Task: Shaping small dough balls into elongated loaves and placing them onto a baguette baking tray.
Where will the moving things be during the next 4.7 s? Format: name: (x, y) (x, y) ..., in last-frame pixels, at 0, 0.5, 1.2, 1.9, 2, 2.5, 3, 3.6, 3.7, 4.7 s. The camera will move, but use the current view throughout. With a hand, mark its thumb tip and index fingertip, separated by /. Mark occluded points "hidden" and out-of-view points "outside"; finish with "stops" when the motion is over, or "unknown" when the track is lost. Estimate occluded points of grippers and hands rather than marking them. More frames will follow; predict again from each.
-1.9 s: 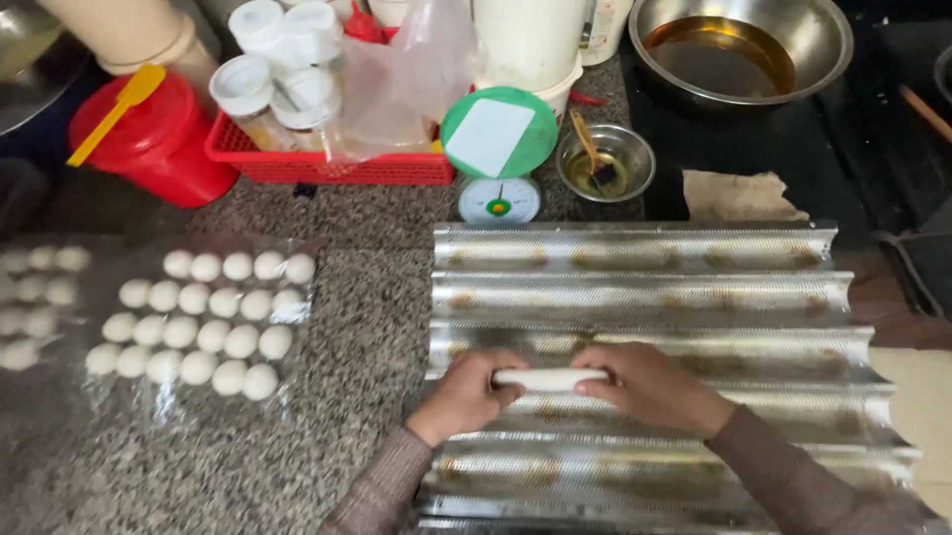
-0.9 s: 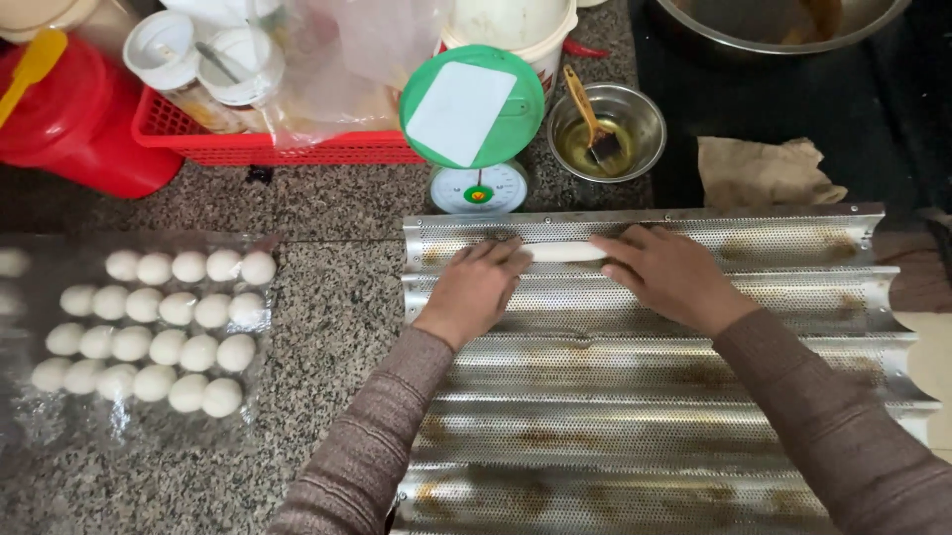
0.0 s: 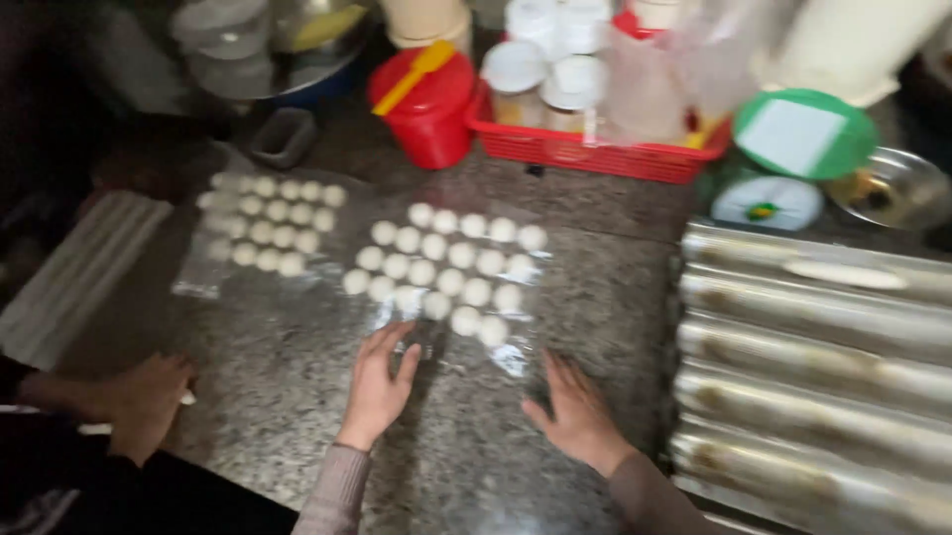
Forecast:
white dough piece: (421, 214) (424, 215) (428, 215) (469, 295) (487, 336) (523, 419) (521, 417) (567, 428) (557, 437) (556, 375)
left hand: (415, 348)/(412, 325) (416, 201)/(422, 194) (424, 207)/(422, 216) (470, 285)/(480, 272) (486, 326)/(495, 310) (517, 402)/(523, 382) (499, 393)/(512, 398) (551, 441)/(572, 465) (531, 432)/(577, 458) (530, 405)/(550, 380)
right hand: (520, 396)/(539, 351) (545, 406)/(546, 363) (544, 391)/(546, 360) (536, 373)/(547, 347) (524, 359)/(531, 338) (519, 433)/(523, 407) (513, 436)/(515, 409) (584, 396)/(561, 447) (567, 399)/(552, 444) (629, 429)/(606, 420)

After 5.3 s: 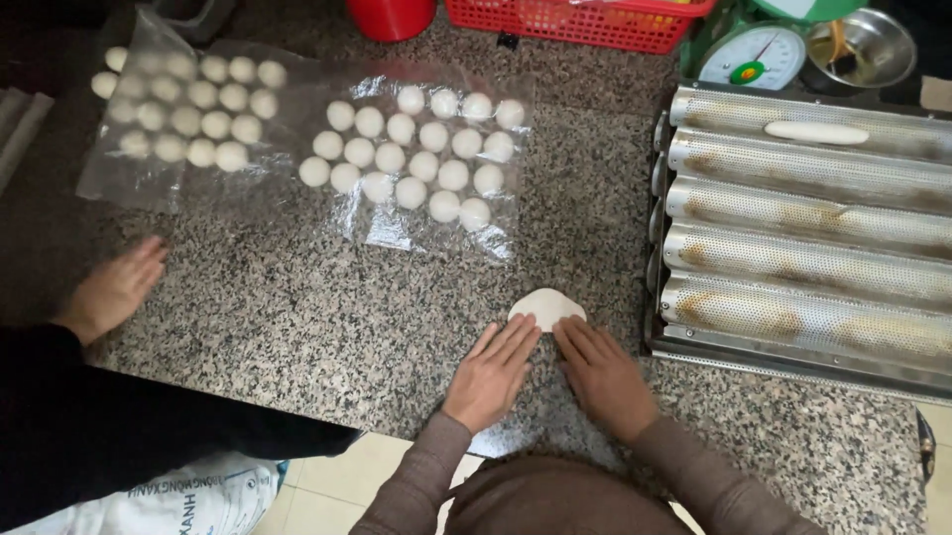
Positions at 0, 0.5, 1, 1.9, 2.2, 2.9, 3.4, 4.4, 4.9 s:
white dough piece: (546, 311) (549, 314) (551, 320) (546, 317) (549, 323) (545, 321) (544, 325) (545, 336) (552, 349)
left hand: (531, 361)/(541, 328) (540, 338)/(546, 302) (548, 336)/(545, 303) (547, 362)/(545, 328) (543, 355)/(544, 321) (547, 364)/(547, 332) (547, 372)/(544, 335) (549, 378)/(548, 345) (546, 323)/(541, 321)
right hand: (564, 362)/(552, 329) (547, 330)/(545, 308) (548, 331)/(542, 302) (549, 362)/(546, 332) (559, 354)/(551, 322) (554, 367)/(550, 333) (553, 368)/(547, 336) (550, 382)/(548, 348) (556, 335)/(549, 322)

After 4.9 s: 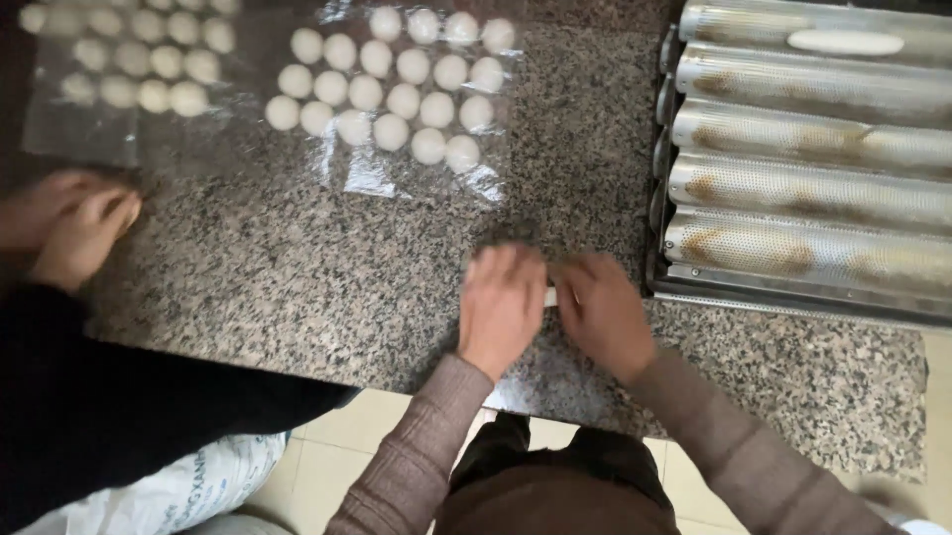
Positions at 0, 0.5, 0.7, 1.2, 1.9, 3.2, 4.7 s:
white dough piece: (549, 297) (543, 343) (545, 346) (549, 354) (553, 352) hidden (622, 361)
left hand: (542, 271)/(537, 268) (554, 390)/(531, 336) (538, 235)/(506, 199) (565, 419)/(548, 360) (563, 412)/(553, 357) (548, 310)/(549, 263) (601, 376)/(608, 347)
right hand: (554, 283)/(546, 269) (533, 389)/(532, 342) (529, 257)/(553, 214) (533, 416)/(542, 363) (547, 419)/(554, 363) (537, 308)/(548, 261) (646, 383)/(636, 357)

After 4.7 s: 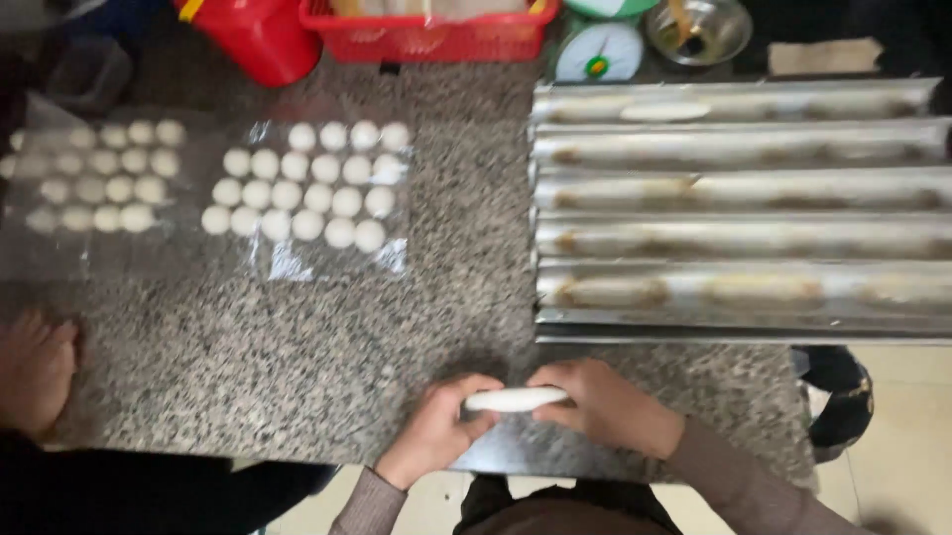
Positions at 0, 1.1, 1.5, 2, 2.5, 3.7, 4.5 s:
white dough piece: (515, 400) (814, 116) (807, 118) (798, 111) stops
clear plastic sheet: (309, 196) (309, 196) (309, 196) (309, 196) (309, 196) (346, 219) (334, 191)
left hand: (497, 416)/(502, 389) (794, 121)/(807, 106) (784, 124)/(781, 117) (775, 122)/(785, 92) (493, 266)/(484, 241) (182, 180)/(135, 189) (325, 178)/(341, 163)
right hand: (536, 417)/(529, 394) (859, 103)/(845, 101) (852, 106)/(843, 102) (909, 111)/(900, 88) (656, 232)/(639, 217) (448, 282)/(433, 254) (412, 335)/(429, 260)

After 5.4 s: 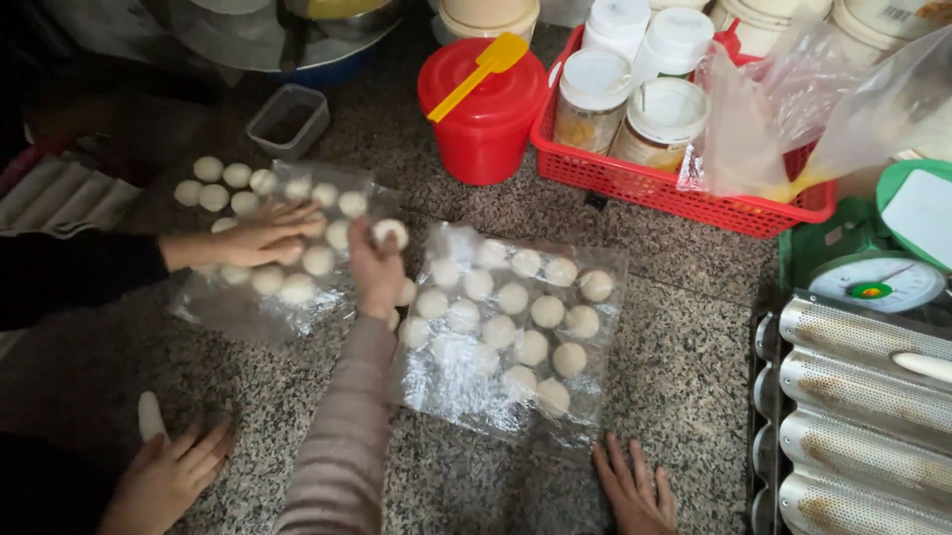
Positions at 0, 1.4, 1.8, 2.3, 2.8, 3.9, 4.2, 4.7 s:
white dough piece: (390, 235) outside outside outside outside (636, 532) (635, 533) outside
left hand: (389, 233)/(366, 216) outside outside outside outside outside outside outside
right hand: outside/(593, 446) outside outside outside outside outside outside outside

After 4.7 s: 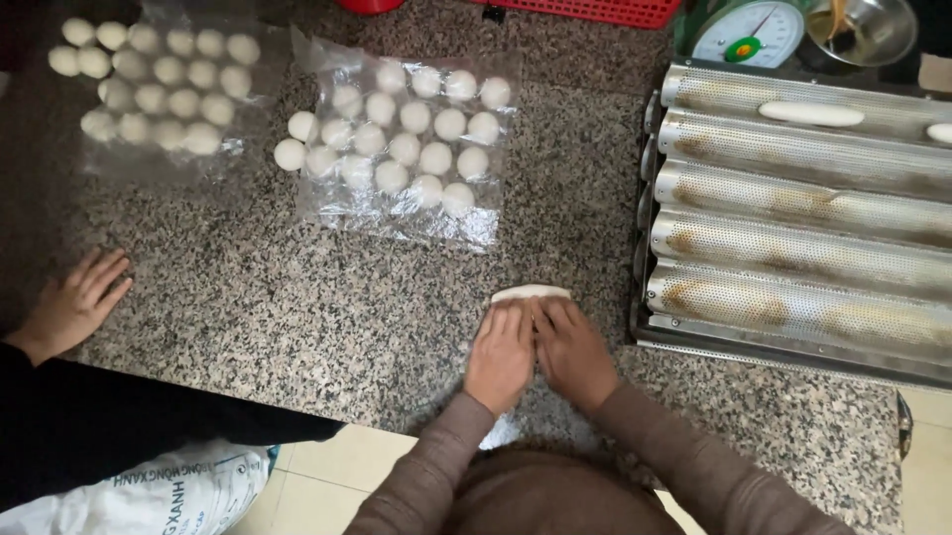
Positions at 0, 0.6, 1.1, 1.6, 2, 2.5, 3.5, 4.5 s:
white dough piece: (531, 294) (531, 299) (531, 306) (531, 306) (531, 310) (530, 313) (530, 331) (525, 316)
left hand: (531, 334)/(531, 303) (533, 340)/(532, 311) (532, 349)/(532, 317) (533, 351)/(532, 320) (532, 351)/(531, 321) (530, 359)/(529, 328) (537, 360)/(525, 360) (548, 269)/(531, 225)
right hand: (535, 334)/(529, 304) (537, 342)/(531, 313) (536, 350)/(531, 319) (537, 353)/(534, 321) (538, 347)/(534, 318) (532, 362)/(529, 332) (543, 367)/(541, 354) (518, 263)/(546, 224)

